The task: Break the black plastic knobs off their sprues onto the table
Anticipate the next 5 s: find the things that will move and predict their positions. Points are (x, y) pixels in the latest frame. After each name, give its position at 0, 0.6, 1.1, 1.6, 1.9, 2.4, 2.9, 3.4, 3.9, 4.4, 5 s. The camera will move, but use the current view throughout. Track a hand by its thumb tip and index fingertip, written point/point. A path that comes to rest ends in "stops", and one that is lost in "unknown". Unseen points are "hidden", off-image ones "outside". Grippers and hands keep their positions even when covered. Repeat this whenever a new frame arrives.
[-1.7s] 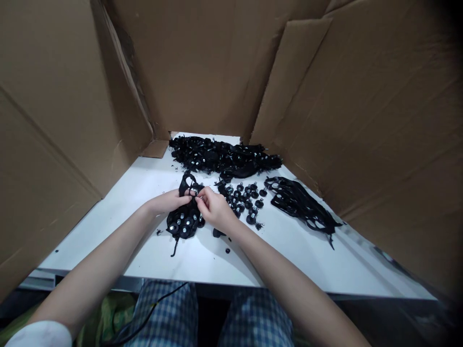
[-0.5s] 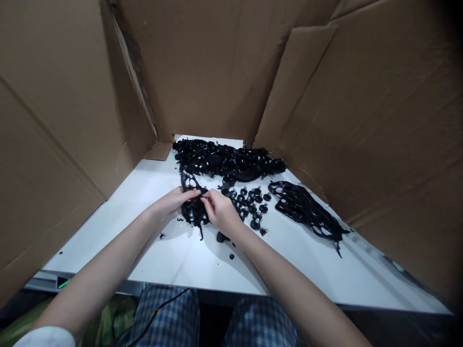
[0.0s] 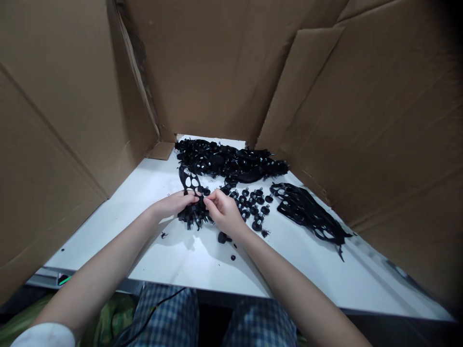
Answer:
black perforated plastic sprue: (194, 199) (195, 200) (195, 203) (194, 203) (194, 195) (192, 197) (206, 199) (198, 197) stops
black plastic knob: hidden hidden hidden (205, 203) (212, 191) hidden hidden hidden hidden hidden hidden
black plastic knob: hidden hidden hidden hidden hidden hidden (214, 193) (223, 192) hidden hidden hidden
left hand: (199, 199)/(198, 203) (200, 202)/(201, 205) (200, 199)/(198, 205) (202, 202)/(198, 206) (199, 197)/(202, 203) (195, 191)/(193, 198) (208, 197)/(203, 204) (199, 183)/(193, 194) (202, 194)/(197, 202) (202, 202)/(196, 207) (198, 203)/(189, 203)
right hand: (205, 199)/(209, 205) (206, 199)/(209, 205) (205, 195)/(210, 202) (205, 194)/(212, 201) (217, 184)/(221, 193) (200, 203)/(202, 193) (214, 190)/(210, 192) (222, 192)/(221, 193) (209, 197)/(205, 195) (207, 199)/(203, 199) (207, 200)/(202, 200)

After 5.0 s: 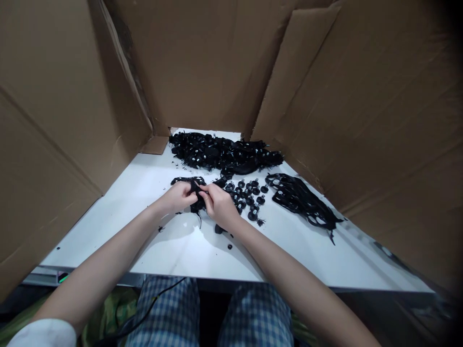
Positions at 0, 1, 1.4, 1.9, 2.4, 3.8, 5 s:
black perforated plastic sprue: (195, 192) (199, 186) (190, 186) (199, 191) (197, 191) (192, 185) (203, 185)
black plastic knob: hidden hidden hidden hidden (204, 186) (218, 186) hidden
left hand: (194, 196)/(184, 196) (196, 188)/(198, 192) (187, 181)/(192, 185) (203, 190)/(200, 197) (199, 194)/(197, 199) (190, 184)/(193, 188) (198, 195)/(198, 203)
right hand: (202, 192)/(197, 193) (218, 171)/(215, 182) (215, 183)/(216, 184) (207, 189)/(205, 193) (206, 190)/(205, 195) (211, 184)/(216, 187) (207, 191)/(210, 195)

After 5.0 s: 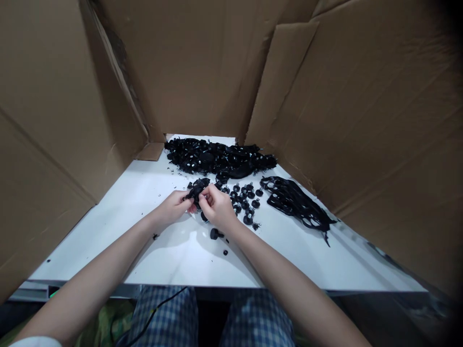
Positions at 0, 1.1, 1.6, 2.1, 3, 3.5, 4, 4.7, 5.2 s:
black perforated plastic sprue: (197, 191) (188, 185) (191, 184) (193, 192) (188, 180) (176, 180) (212, 183) (276, 188) (293, 199)
black plastic knob: (203, 192) (220, 184) hidden hidden hidden hidden hidden hidden hidden
black plastic knob: hidden hidden hidden (199, 193) (215, 178) hidden hidden hidden hidden
left hand: (193, 201)/(193, 209) (177, 184)/(178, 189) (196, 192)/(186, 196) (192, 199)/(192, 207) (182, 183)/(183, 184) (169, 177)/(169, 184) (179, 177)/(186, 184) (194, 199)/(194, 203) (189, 191)/(193, 193)
right hand: (201, 197)/(204, 201) (224, 178)/(230, 185) (200, 194)/(197, 194) (201, 195)/(200, 199) (223, 172)/(224, 181) (197, 198)/(201, 179) (222, 186)/(215, 171) (267, 193)/(271, 187) (201, 154)/(204, 141)

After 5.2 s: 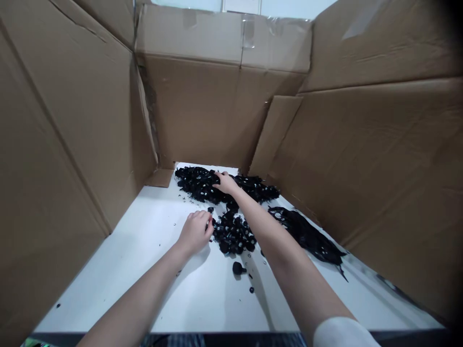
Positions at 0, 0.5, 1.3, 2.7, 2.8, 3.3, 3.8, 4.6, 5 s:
black plastic sprue with wide flap: (226, 184) (228, 183) (231, 206) (202, 262) (202, 264) (202, 266) (204, 267) (202, 262) (203, 267)
black plastic knob: hidden hidden hidden hidden hidden hidden (221, 225) (230, 217) hidden
left hand: (210, 222)/(212, 225) (209, 221)/(212, 223) (204, 210)/(205, 208) (213, 219)/(206, 230) (214, 224)/(201, 237) (210, 230)/(206, 239) (214, 236)/(213, 241) (209, 228)/(210, 236) (217, 227)/(212, 238)
right hand: (213, 184)/(215, 173) (225, 173)/(223, 169) (245, 179)/(243, 177) (216, 235)/(209, 228) (214, 238)/(211, 233) (218, 236)/(216, 232) (216, 234)/(223, 238) (227, 218)/(228, 219) (219, 230)/(217, 231)

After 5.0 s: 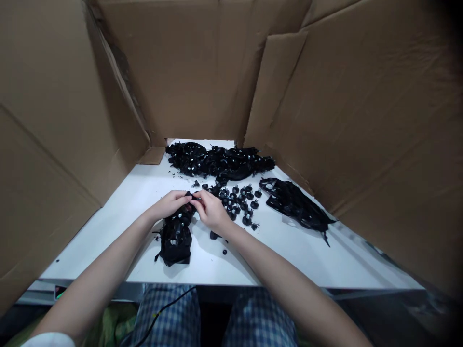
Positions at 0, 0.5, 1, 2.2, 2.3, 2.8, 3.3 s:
black plastic knob: hidden hidden hidden hidden hidden (195, 200) (212, 185)
right hand: (194, 200)/(193, 201) (196, 198)/(196, 203) (196, 197)/(196, 201) (197, 195)/(200, 202) (197, 195)/(200, 201) (198, 194)/(201, 201) (223, 176)/(224, 183)

